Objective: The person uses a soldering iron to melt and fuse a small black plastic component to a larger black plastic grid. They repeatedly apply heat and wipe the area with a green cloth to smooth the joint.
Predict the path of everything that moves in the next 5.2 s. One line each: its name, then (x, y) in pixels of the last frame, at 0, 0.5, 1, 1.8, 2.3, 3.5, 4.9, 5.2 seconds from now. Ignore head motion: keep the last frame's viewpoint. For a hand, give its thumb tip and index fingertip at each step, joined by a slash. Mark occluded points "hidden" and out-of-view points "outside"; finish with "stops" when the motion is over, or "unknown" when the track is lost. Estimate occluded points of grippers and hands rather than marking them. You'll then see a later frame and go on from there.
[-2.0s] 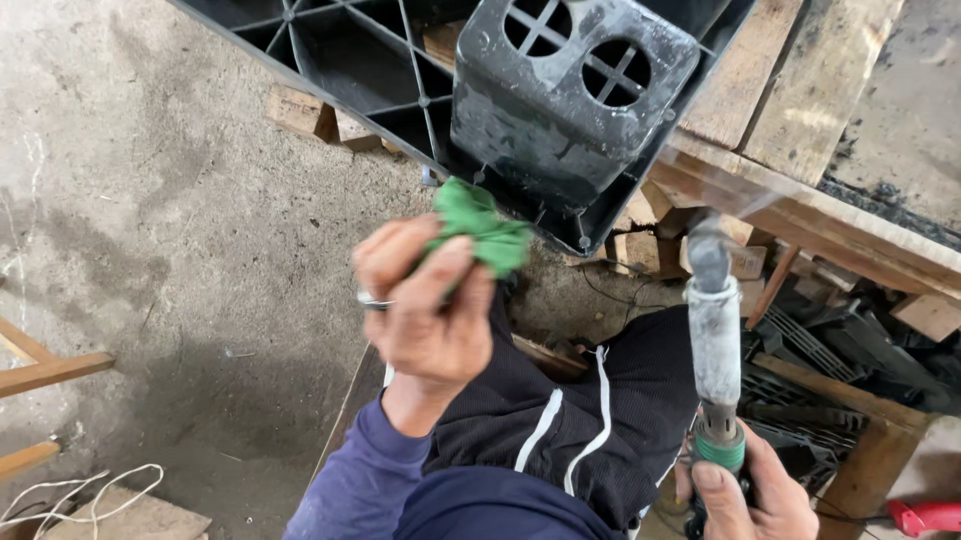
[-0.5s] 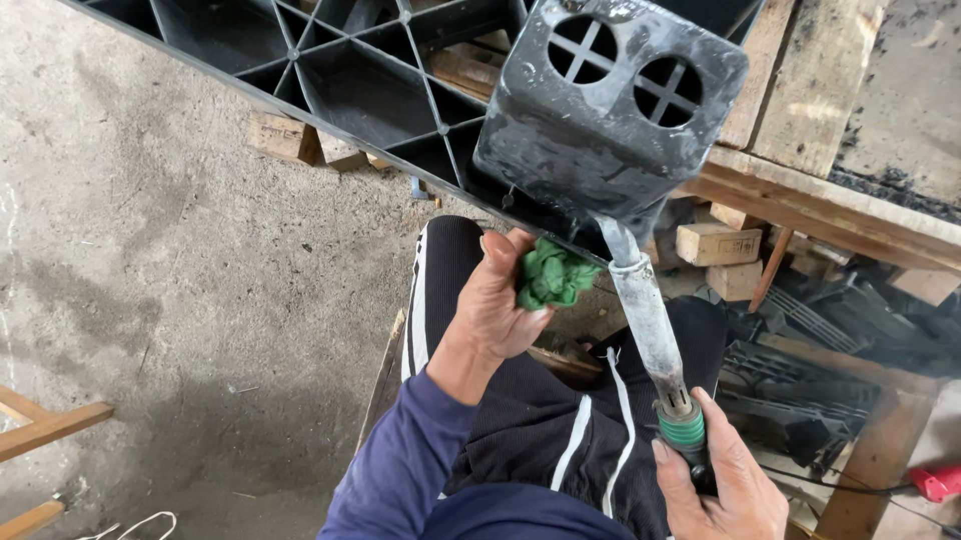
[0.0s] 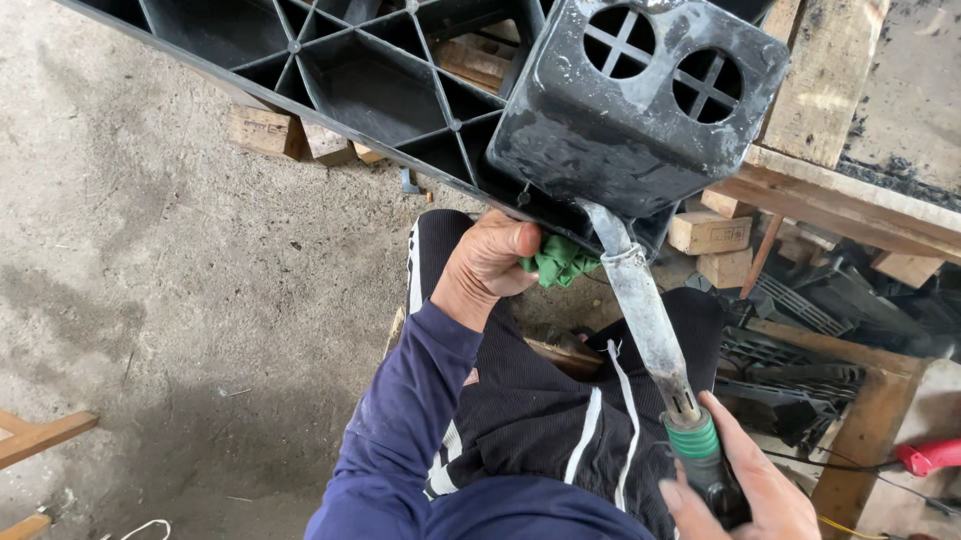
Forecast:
soldering iron with green and black handle: (685, 417) (668, 461) (661, 470) (683, 475) (697, 474) (694, 445) (704, 466) (709, 482)
right hand: (676, 484)/(717, 407) outside/(714, 475) outside/(700, 489) (672, 539)/(707, 490) (684, 528)/(713, 484) (734, 515)/(732, 460) outside/(752, 489) outside/(748, 502)

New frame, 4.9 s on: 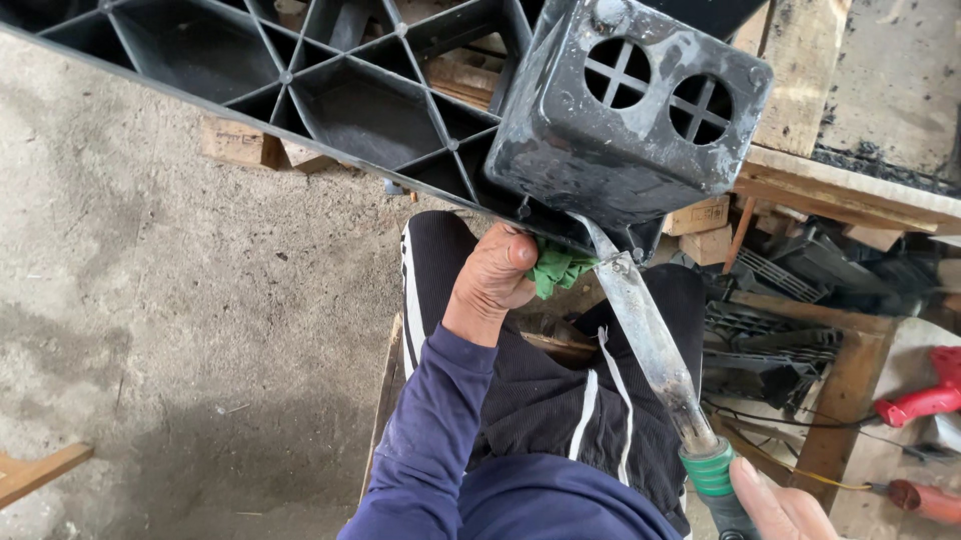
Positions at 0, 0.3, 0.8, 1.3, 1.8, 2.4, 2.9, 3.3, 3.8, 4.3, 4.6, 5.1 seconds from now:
green cloth: (559, 268) (565, 272) (566, 272) (564, 270) (563, 277) (561, 280) (551, 274) (558, 270) (559, 267) (557, 267) (553, 266) (490, 288)
soldering iron with green and black handle: (700, 442) (705, 457) (706, 449) (707, 436) (696, 428) (687, 432) (688, 435) (703, 422) (703, 394) (694, 392) (722, 406) (714, 397)
left hand: (523, 249)/(567, 217) (532, 247)/(575, 214) (534, 243)/(578, 205) (529, 248)/(574, 223) (529, 251)/(581, 208) (525, 252)/(574, 214) (508, 246)/(549, 212) (505, 242)/(557, 217) (511, 238)/(562, 233) (507, 236)/(564, 219) (502, 241)/(546, 211) (436, 279)/(461, 227)
right hand: (733, 516)/(745, 461) (733, 525)/(742, 474) (746, 530)/(754, 477) (720, 524)/(751, 460) (704, 496)/(732, 430) (728, 459)/(710, 436) (701, 471)/(702, 427) (734, 474)/(732, 421) (728, 476)/(748, 399) (710, 466)/(738, 403) (730, 472)/(756, 407) (735, 478)/(755, 407)

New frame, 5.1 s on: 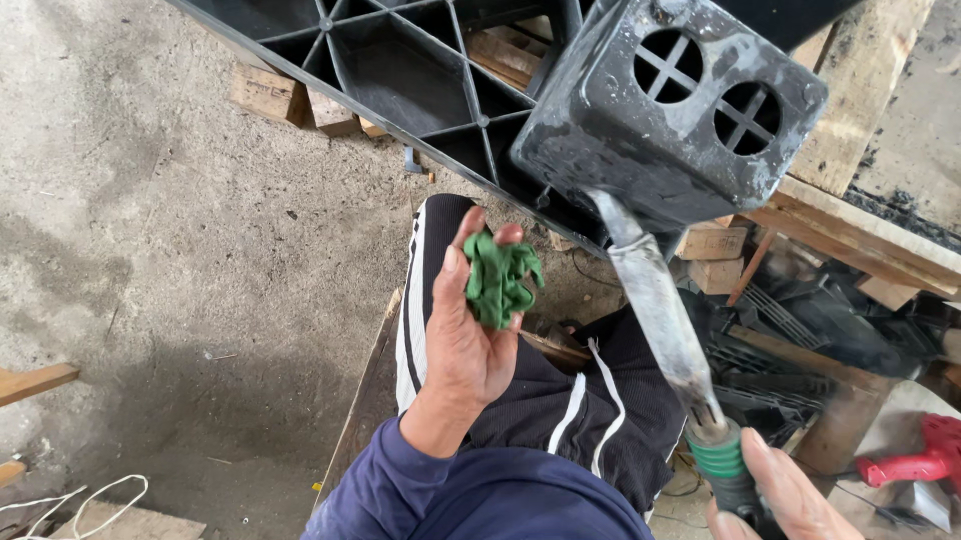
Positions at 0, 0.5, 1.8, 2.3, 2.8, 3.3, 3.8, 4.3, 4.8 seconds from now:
green cloth: (500, 278) (490, 258) (665, 234) (946, 33) outside outside outside outside outside
soldering iron with green and black handle: (709, 424) (723, 418) (626, 421) (588, 418) (589, 424) (653, 401) (654, 394) (669, 411) outside
black plastic grid pallet: (451, 78) (451, 78) (451, 78) (451, 78) outside outside outside stops
left hand: (449, 259)/(480, 214) (521, 297)/(470, 237) (677, 270)/(672, 214) (905, 94)/outside (946, 52)/outside outside outside outside outside
right hand: (718, 510)/(749, 441) (755, 518)/(773, 437) (664, 440)/(617, 402) (640, 458)/(563, 418) (641, 454)/(560, 426) (705, 449)/(611, 401) (703, 442)/(610, 399) (731, 459)/(636, 419) outside/(910, 382)

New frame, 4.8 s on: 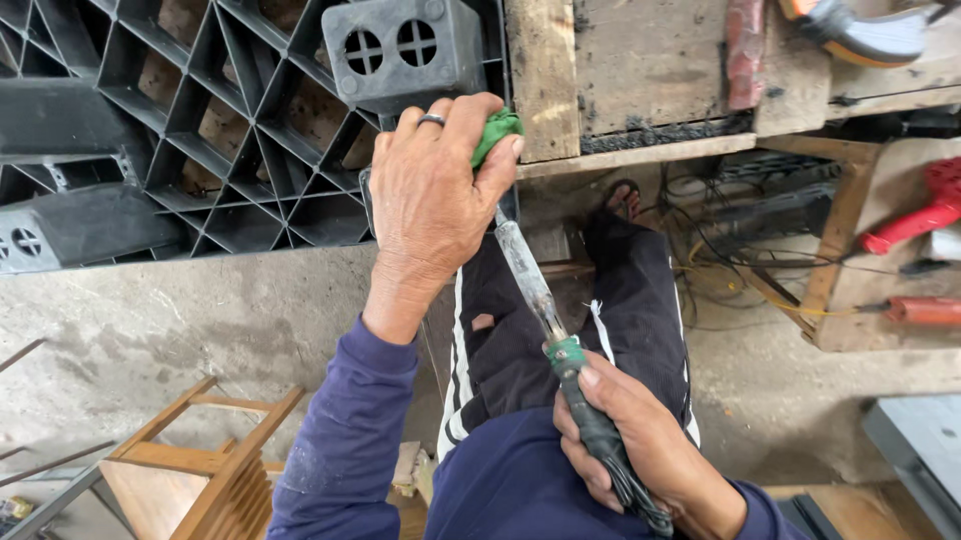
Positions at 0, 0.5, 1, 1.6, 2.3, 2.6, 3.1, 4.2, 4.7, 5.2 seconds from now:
green cloth: (497, 132) (486, 130) (465, 135) (465, 129) (464, 124) (457, 121) (452, 126) (434, 143) (430, 140) (426, 141)
soldering iron with green and black handle: (560, 345) (569, 334) (571, 328) (568, 321) (567, 335) (575, 334) (570, 295) (563, 267) (557, 259) (559, 275)
left hand: (518, 142)/(494, 109) (505, 140)/(477, 100) (487, 137)/(450, 106) (485, 138)/(454, 97) (485, 134)/(454, 94) (476, 130)/(441, 88) (469, 137)/(433, 94) (447, 142)/(412, 111) stops
right hand: (589, 371)/(552, 367) (598, 354)/(564, 361) (602, 332)/(600, 386) (602, 326)/(602, 385) (598, 344)/(588, 389) (604, 349)/(591, 386) (615, 299)/(557, 326) (608, 255)/(552, 302) (597, 255)/(547, 299) (601, 261)/(549, 311)

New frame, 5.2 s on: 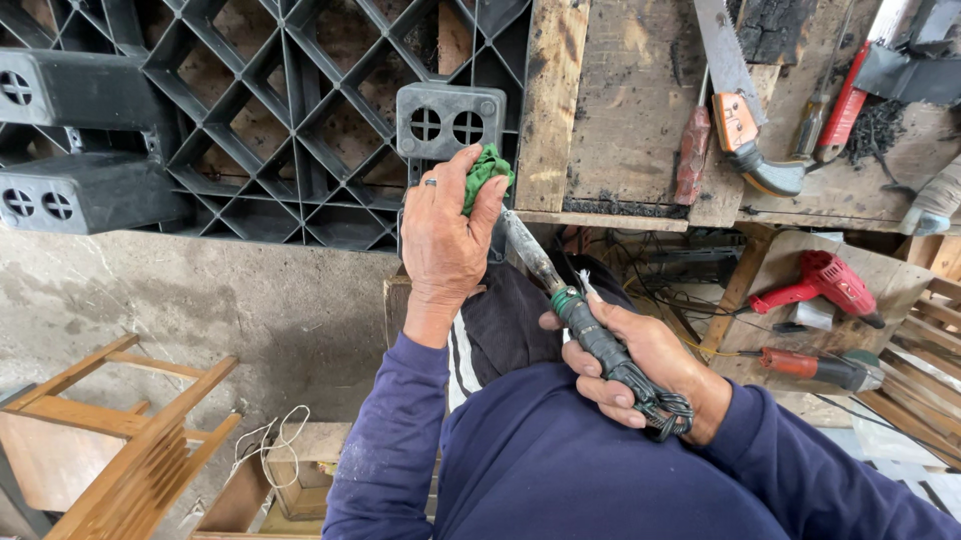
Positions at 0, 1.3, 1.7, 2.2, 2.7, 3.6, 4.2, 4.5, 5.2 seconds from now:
soldering iron with green and black handle: (563, 295) (568, 303) (566, 302) (557, 334) (555, 323) (556, 330) (558, 321) (557, 314) (553, 309)
right hand: (598, 290)/(550, 322) (602, 299)/(558, 341) (601, 301)/(552, 334) (589, 341)/(552, 367) (581, 332)/(552, 364) (584, 338)/(541, 350) (587, 329)/(543, 343) (588, 318)/(542, 340) (582, 318)/(534, 329)

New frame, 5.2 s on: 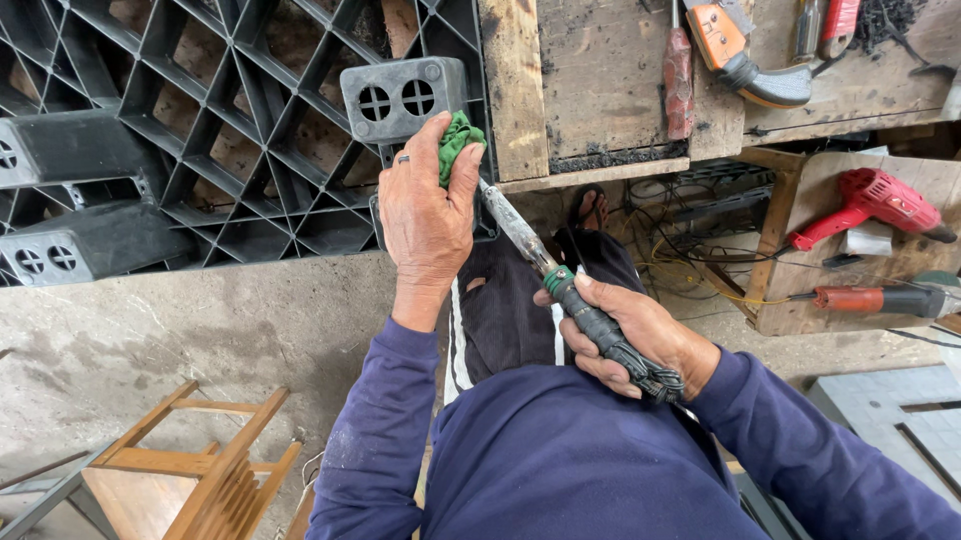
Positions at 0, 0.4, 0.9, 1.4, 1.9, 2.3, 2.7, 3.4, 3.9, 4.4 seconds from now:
green cloth: (459, 141) (461, 140) (461, 140) (465, 142) (461, 142) (462, 140) (461, 141) (460, 140) (463, 135) (431, 201)
soldering iron with green and black handle: (556, 276) (559, 291) (563, 296) (564, 307) (559, 299) (551, 279) (551, 252) (558, 277) (561, 326) (557, 313)
left hand: (480, 149)/(445, 118) (481, 148)/(446, 116) (480, 147)/(446, 116) (481, 149)/(446, 115) (479, 148)/(443, 115) (480, 148)/(445, 113) (479, 146)/(445, 113) (479, 146)/(446, 113) (480, 144)/(444, 109) (461, 245)/(459, 181)
right hand: (586, 280)/(542, 301) (587, 291)/(551, 317) (596, 302)/(563, 324) (592, 308)/(555, 334) (585, 302)/(547, 325) (578, 283)/(541, 310) (581, 251)/(540, 282) (589, 280)/(552, 313) (587, 334)/(570, 380) (579, 319)/(573, 361)

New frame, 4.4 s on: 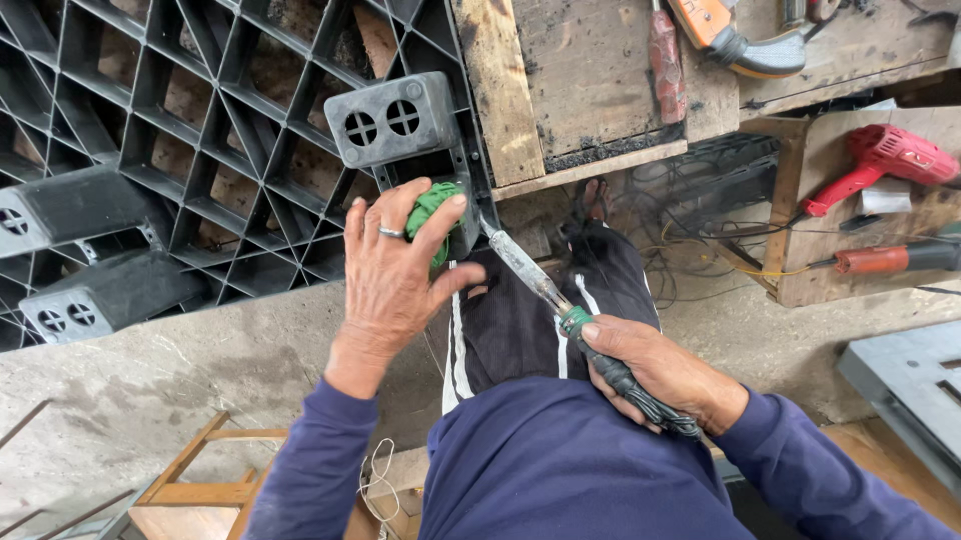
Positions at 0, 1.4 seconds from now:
green cloth: (435, 219) (540, 108)
soldering iron with green and black handle: (571, 316) (657, 265)
black plastic grid pallet: (233, 162) outside
left hand: (469, 258)/(460, 197) (557, 156)/(577, 40)
right hand: (593, 321)/(592, 363) (669, 305)/(653, 257)

